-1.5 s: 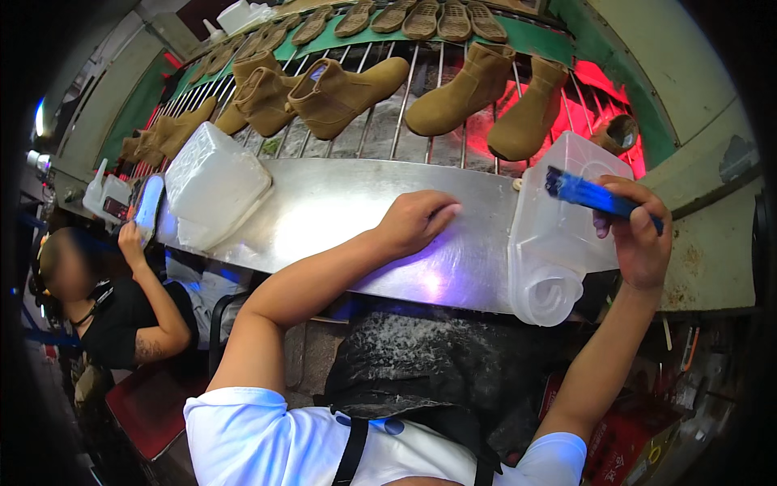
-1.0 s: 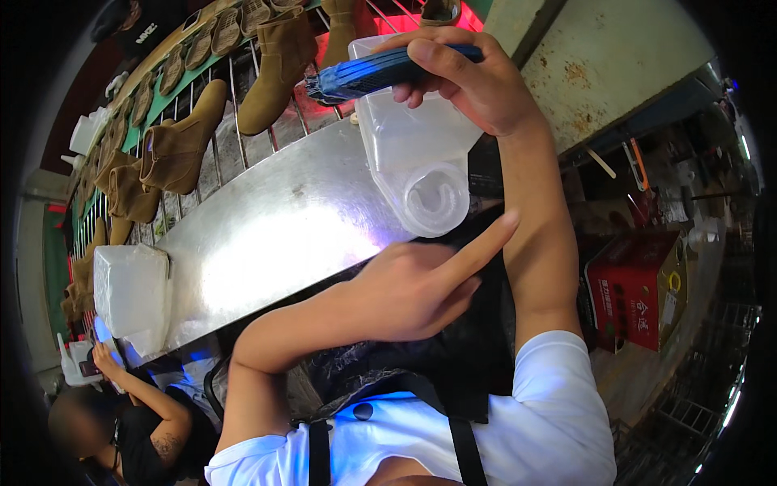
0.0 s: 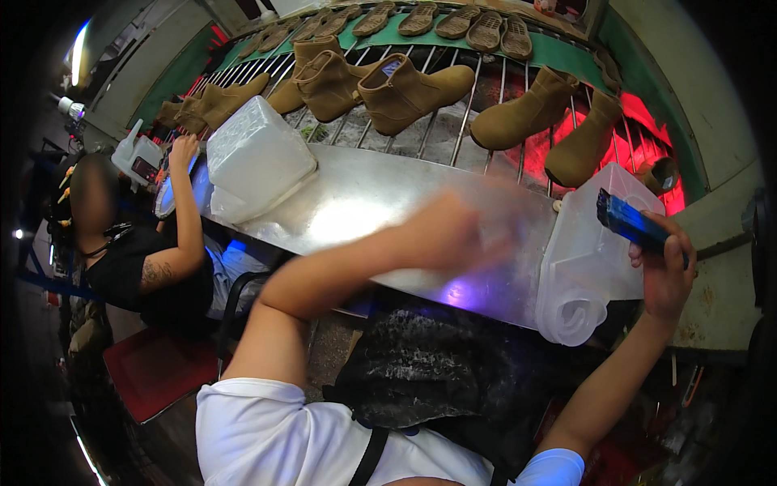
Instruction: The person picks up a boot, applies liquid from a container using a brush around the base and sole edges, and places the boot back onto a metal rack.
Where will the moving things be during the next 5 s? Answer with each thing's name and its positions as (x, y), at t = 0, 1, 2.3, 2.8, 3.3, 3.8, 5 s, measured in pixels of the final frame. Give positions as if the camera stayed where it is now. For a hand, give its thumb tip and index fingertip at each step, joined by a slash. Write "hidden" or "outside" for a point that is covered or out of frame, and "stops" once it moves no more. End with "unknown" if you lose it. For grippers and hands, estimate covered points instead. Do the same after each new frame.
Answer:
blue-green brush: (637, 225) (638, 229) (588, 331) (593, 343) (494, 295) (498, 321) (497, 318)
tan suede ankle boot: (303, 68) (353, 9) (500, 225) (393, 230) (398, 297) stops
left hand: (509, 238)/(542, 209) outside (453, 250)/(530, 190) (420, 294)/(428, 209) (407, 326)/(381, 312) (414, 336)/(377, 313) (405, 336)/(381, 315)
right hand: (678, 239)/(649, 213) (671, 240)/(647, 218) (584, 333)/(588, 318) (612, 343)/(605, 340) (509, 316)/(495, 294) (497, 337)/(503, 307) (493, 327)/(499, 311)

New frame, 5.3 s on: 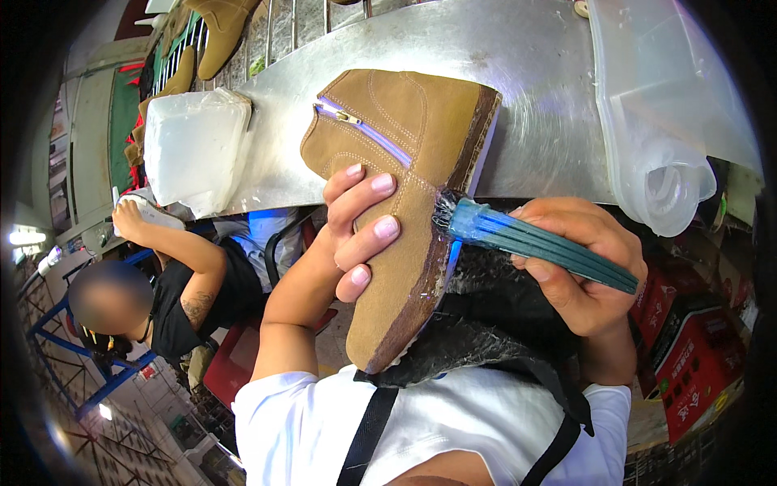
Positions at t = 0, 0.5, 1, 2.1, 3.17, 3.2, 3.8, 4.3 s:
blue-green brush: (534, 242) (543, 291) (581, 314) (577, 404) (667, 483) (672, 480) hidden hidden
tan suede ankle boot: (407, 197) (408, 208) (426, 234) (458, 251) (573, 186) (578, 183) (596, 120) (546, 70)
left hand: (433, 254)/(365, 279) (428, 246)/(385, 266) (434, 227)/(407, 235) (454, 226)/(454, 242) (528, 207)/(597, 79) (530, 205)/(602, 73) (534, 230)/(598, 23) (457, 202)/outside
right hand: (528, 258)/(537, 217) (536, 312)/(541, 282) (594, 337)/(576, 301) (567, 433)/(594, 383) unknown

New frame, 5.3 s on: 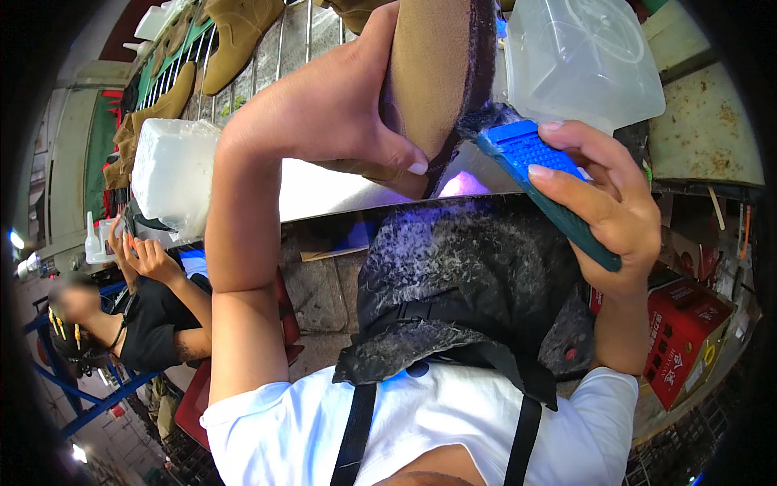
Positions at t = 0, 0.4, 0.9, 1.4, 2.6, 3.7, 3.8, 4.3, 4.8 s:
blue-green brush: (544, 176) (525, 217) (608, 172) (603, 221) (575, 273) (598, 254) (595, 222) (606, 247) (595, 303)
tan suede ankle boot: (431, 85) (405, 78) (327, 109) (394, 150) (422, 209) (425, 215) (426, 215) (421, 219) (419, 215)
left hand: (422, 148)/(443, 30) (402, 184)/(400, 36) (381, 208)/(336, 128) (364, 188)/(347, 77) (401, 252)/(414, 108) (408, 192)/(427, 116) (409, 192)/(428, 117) (401, 199)/(428, 114) (399, 191)/(416, 110)
right hand: (544, 205)/(535, 176) (531, 231)/(528, 197) (601, 176)/(605, 162) (625, 205)/(613, 199) (569, 302)/(583, 246) (628, 285)/(603, 255) (622, 251)/(596, 225) (618, 288)/(610, 236) (595, 342)/(600, 280)

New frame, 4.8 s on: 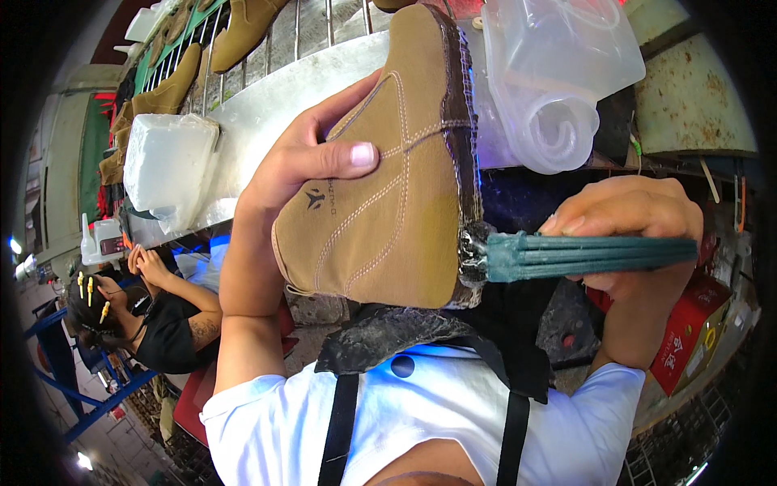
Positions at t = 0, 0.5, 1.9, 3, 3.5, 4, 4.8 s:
blue-green brush: (577, 255) (588, 294) (691, 324) (590, 252) (641, 157) outside outside
tan suede ankle boot: (395, 182) (422, 219) (374, 388) (376, 265) (289, 268) (199, 7) outside
left hand: (370, 154)/(392, 86) (371, 120)/(407, 99) (386, 178)/(434, 178) (382, 301)/(425, 289) (347, 204)/(395, 167) (265, 40)/outside outside
right hand: (580, 296)/(581, 231) (584, 313)/(600, 274) (668, 313)/(675, 276) (607, 299)/(582, 269) (663, 177)/(641, 135) unknown

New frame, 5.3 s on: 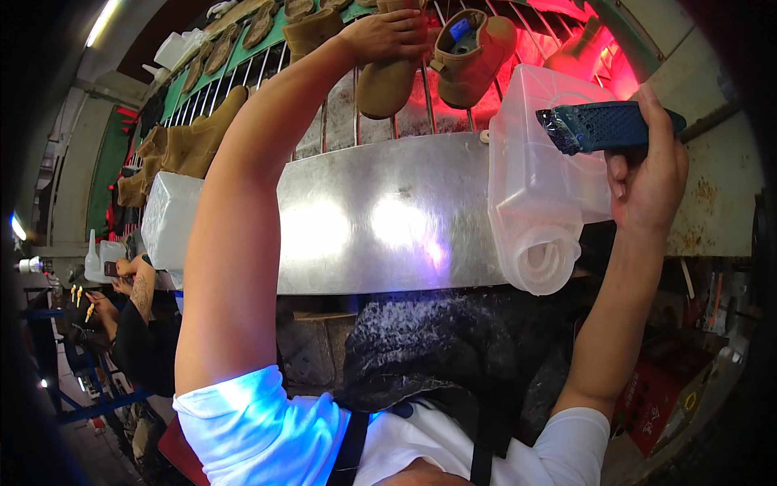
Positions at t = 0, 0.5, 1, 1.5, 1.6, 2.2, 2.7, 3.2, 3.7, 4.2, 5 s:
blue-green brush: (607, 126) (605, 123) (603, 118) (606, 119) (607, 118) (607, 121) (594, 112) (597, 114) stops
tan suede ankle boot: (390, 67) (380, 76) (411, 102) stops
left hand: (400, 48)/(429, 47) (382, 58)/(406, 55) (386, 129)/(402, 107) (394, 226)/(413, 203) (394, 229)/(415, 206) (386, 252)/(418, 245) (489, 256)/(550, 265) (479, 210)/(544, 233) (409, 231)/(444, 205) (392, 233)/(390, 249) (425, 272)/(405, 216)
right hand: (648, 89)/(628, 121) (643, 88)/(627, 122) (648, 90)/(629, 107) (638, 88)/(627, 110) (641, 90)/(630, 113) (637, 87)/(627, 112) (633, 74)/(618, 109) (635, 74)/(616, 104) (638, 77)/(618, 103) (636, 86)/(623, 108) (637, 86)/(623, 99)

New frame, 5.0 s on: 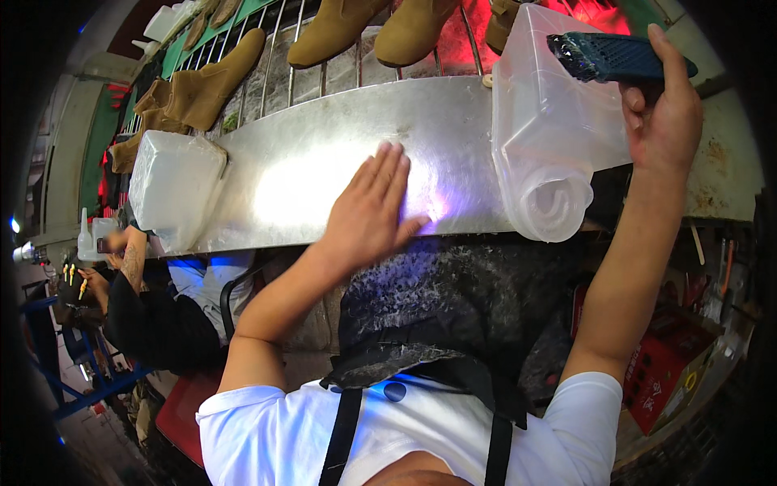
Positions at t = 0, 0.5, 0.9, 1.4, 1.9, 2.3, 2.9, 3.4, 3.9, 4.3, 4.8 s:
blue-green brush: (619, 58) (621, 56) (619, 52) (614, 53) (620, 58) (615, 58) (616, 57) (621, 58) (621, 59) (643, 142) (628, 215)
left hand: (426, 222)/(406, 160) (447, 318)/(467, 272) (457, 343)/(482, 323) (415, 155)/(404, 168) (414, 97)/(418, 119) (422, 104)/(425, 117) (421, 104)/(423, 123) (428, 123)/(422, 125) (431, 118)/(428, 125) (447, 128)/(439, 148) (469, 151)/(455, 150)
right hand: (655, 37)/(640, 48) (656, 38)/(644, 50) (656, 36)/(645, 45) (652, 25)/(644, 50) (658, 34)/(648, 59) (652, 30)/(642, 57) (654, 29)/(637, 50) (658, 29)/(641, 54) (659, 30)/(644, 54) (688, 144)/(652, 113) (643, 228)/(644, 199)

